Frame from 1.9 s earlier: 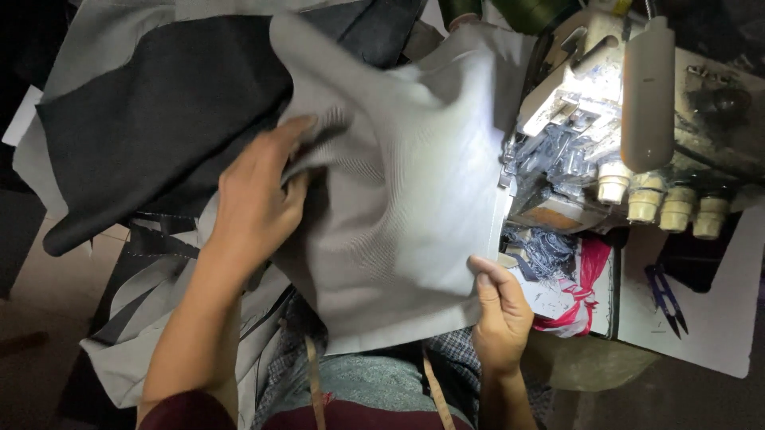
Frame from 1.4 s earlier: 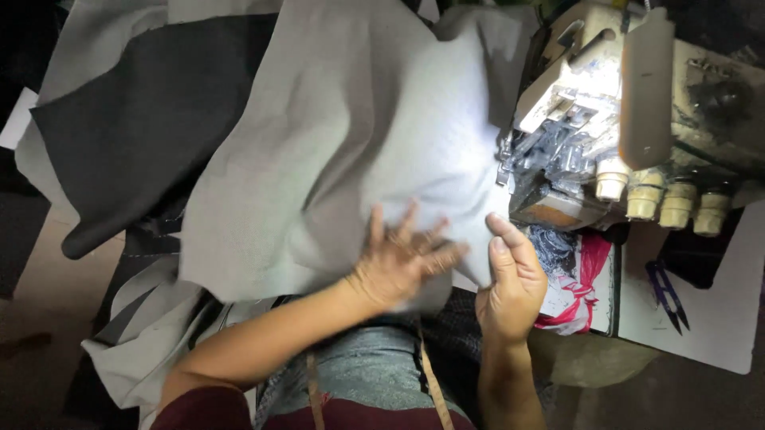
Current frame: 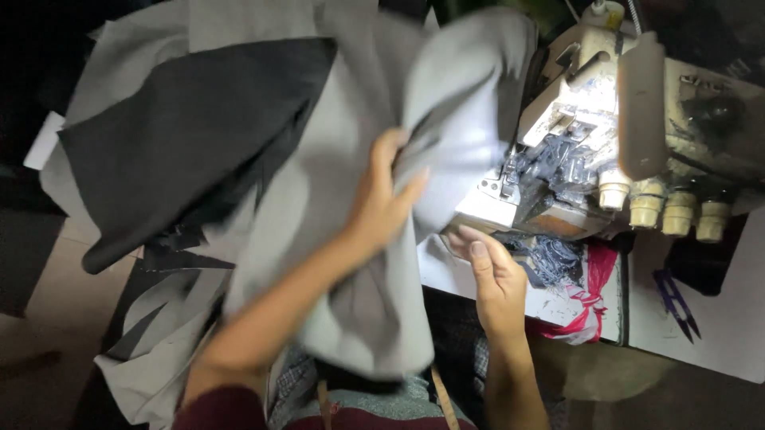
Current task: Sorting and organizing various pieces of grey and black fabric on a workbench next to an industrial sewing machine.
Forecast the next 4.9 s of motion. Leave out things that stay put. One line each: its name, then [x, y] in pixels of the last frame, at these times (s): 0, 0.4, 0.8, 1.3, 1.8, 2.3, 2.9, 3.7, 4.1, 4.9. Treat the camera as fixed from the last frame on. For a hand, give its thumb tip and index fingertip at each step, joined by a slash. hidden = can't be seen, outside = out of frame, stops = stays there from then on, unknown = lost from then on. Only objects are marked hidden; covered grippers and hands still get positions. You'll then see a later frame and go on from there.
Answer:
grey fabric panel: [377, 191] [414, 224] [417, 249] [334, 283] [193, 355] [153, 335] stops
grey and black fabric panel: [191, 125] [191, 125] [191, 125] [191, 125] [191, 125] [203, 128] [193, 127] [167, 108] [203, 254] [282, 225]
left hand: [427, 178]/[401, 131] [425, 240]/[394, 196] [397, 181]/[381, 141] [202, 305]/[212, 295] outside [58, 199]/[48, 167] [215, 199]/[228, 165] [30, 15]/outside outside outside
right hand: [477, 243]/[462, 227] [493, 245]/[489, 252] [530, 232]/[518, 248] [416, 285]/[407, 276] [239, 410]/[227, 421] [242, 387]/[225, 379] [373, 311]/[362, 295] [365, 268]/[345, 257] [241, 242]/[182, 187] [434, 223]/[415, 216]

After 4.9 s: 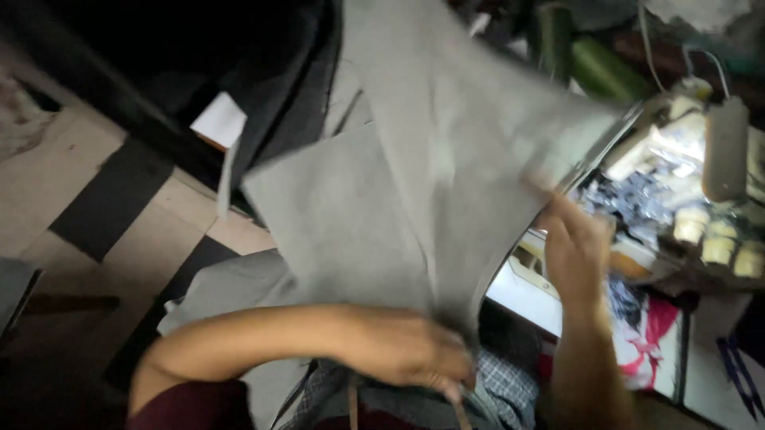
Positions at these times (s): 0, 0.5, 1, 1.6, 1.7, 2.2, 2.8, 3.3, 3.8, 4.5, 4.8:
grey and black fabric panel: [418, 191] [434, 211] [439, 214] [457, 227] [457, 228] [445, 219] [446, 219] [459, 223] [470, 229] [491, 211] [495, 193]
left hand: [460, 378]/[473, 373] [562, 260]/[587, 234] [586, 254]/[605, 213] [602, 217]/[604, 214] [598, 218]/[577, 207] [580, 234]/[596, 221] [582, 245]/[606, 206] [475, 252]/[489, 193] [387, 224]/[418, 212] [412, 158]/[443, 150] [449, 106]/[458, 100]
right hand: [559, 201]/[538, 197] [513, 292]/[506, 277] [525, 298]/[514, 281] [512, 296]/[496, 283] [514, 295]/[499, 281] [510, 305]/[497, 291] [527, 292]/[517, 279] [533, 289]/[525, 274] [542, 273]/[537, 262] [555, 275]/[546, 265] [568, 264]/[554, 250]

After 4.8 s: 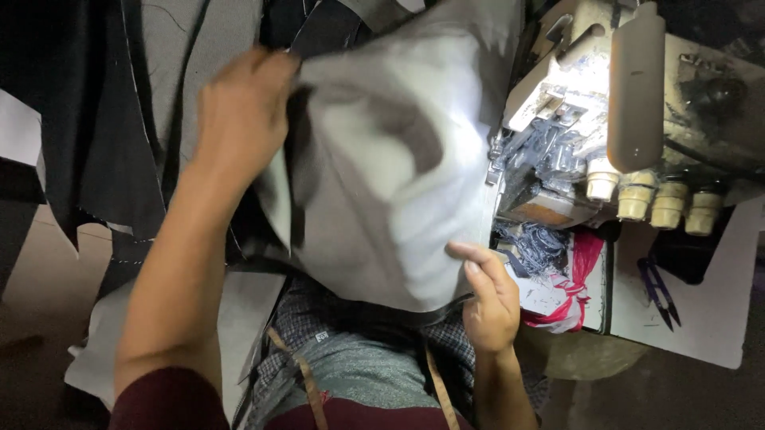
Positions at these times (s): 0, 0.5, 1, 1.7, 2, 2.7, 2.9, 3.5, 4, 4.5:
grey and black fabric panel: [394, 167] [367, 148] [368, 139] [373, 131] [371, 123] [362, 119] [376, 125] [380, 142] [336, 221] [343, 262]
left hand: [278, 85]/[290, 71] [424, 255]/[454, 239] [417, 220]/[436, 206] [421, 199]/[430, 197] [423, 184]/[426, 185] [458, 166]/[451, 146] [466, 112]/[450, 83] [444, 41]/outside [343, 261]/[313, 206] [285, 235]/[287, 209]
right hand: [471, 264]/[456, 245] [480, 234]/[472, 210] [471, 231]/[472, 207] [469, 229]/[479, 214] [467, 219]/[475, 208] [480, 202]/[484, 186] [485, 197]/[492, 182] [411, 214]/[415, 175] [460, 229]/[484, 225] [499, 233]/[514, 222]

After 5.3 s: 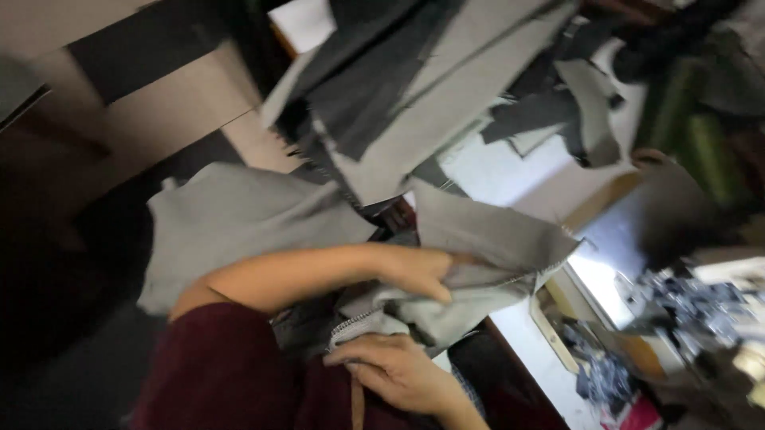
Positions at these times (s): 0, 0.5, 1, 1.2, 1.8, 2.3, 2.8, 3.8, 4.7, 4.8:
grey and black fabric panel: [454, 269] [185, 197] [266, 216] stops
grey and black fabric panel: [412, 84] [412, 84] [435, 64] [438, 62] [436, 70] [409, 62] [399, 34] [459, 225] [496, 254] [500, 254]
left hand: [446, 297]/[483, 267] [117, 239]/[86, 215] [453, 133]/[477, 100] [487, 104]/[502, 65] [471, 17]/outside outside [452, 81]/[456, 80] [566, 321]/[571, 315] [613, 318]/[660, 324] [608, 317]/[663, 324]
right hand: [354, 365]/[336, 357] [304, 320]/[297, 316] [388, 278]/[374, 266] [436, 291]/[426, 279] [482, 295]/[470, 277] [491, 297]/[477, 281] [510, 312]/[497, 293] [553, 287]/[573, 262] [539, 373]/[538, 348] [541, 376]/[541, 350]

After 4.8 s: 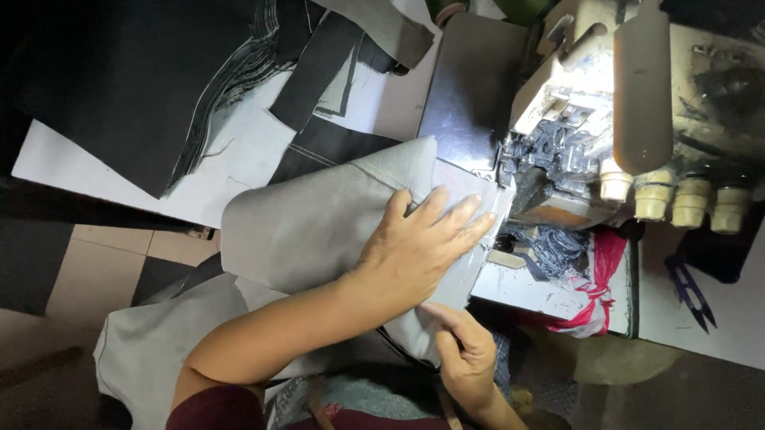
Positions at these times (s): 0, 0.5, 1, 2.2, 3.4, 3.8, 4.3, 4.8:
grey and black fabric panel: [353, 233] [366, 229] [389, 231] [355, 157] [354, 113] [357, 170] [369, 188] [369, 234]
left hand: [447, 241]/[492, 213] [418, 218]/[445, 195] [302, 257]/[275, 216] [469, 302]/[447, 232] [392, 145]/[439, 133] [407, 300]/[396, 246] [403, 197]/[398, 222] [382, 274]/[389, 266]
right hand: [444, 327]/[426, 305] [452, 300]/[437, 280] [464, 275]/[454, 261] [493, 264]/[491, 244] [480, 222]/[483, 197] [459, 245]/[446, 220] [495, 250]/[482, 251] [517, 243]/[515, 234]

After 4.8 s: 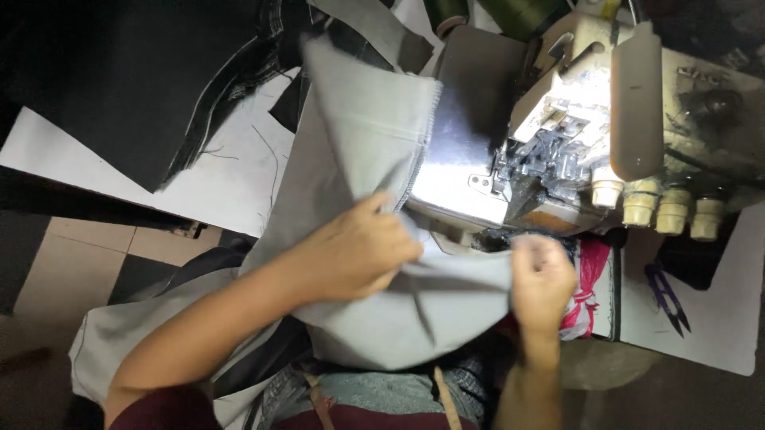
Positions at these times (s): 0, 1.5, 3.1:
grey and black fabric panel: [377, 233] outside hidden
left hand: [390, 271]/[399, 263] outside outside
right hand: [516, 246]/[515, 237] outside [221, 422]/[216, 402]

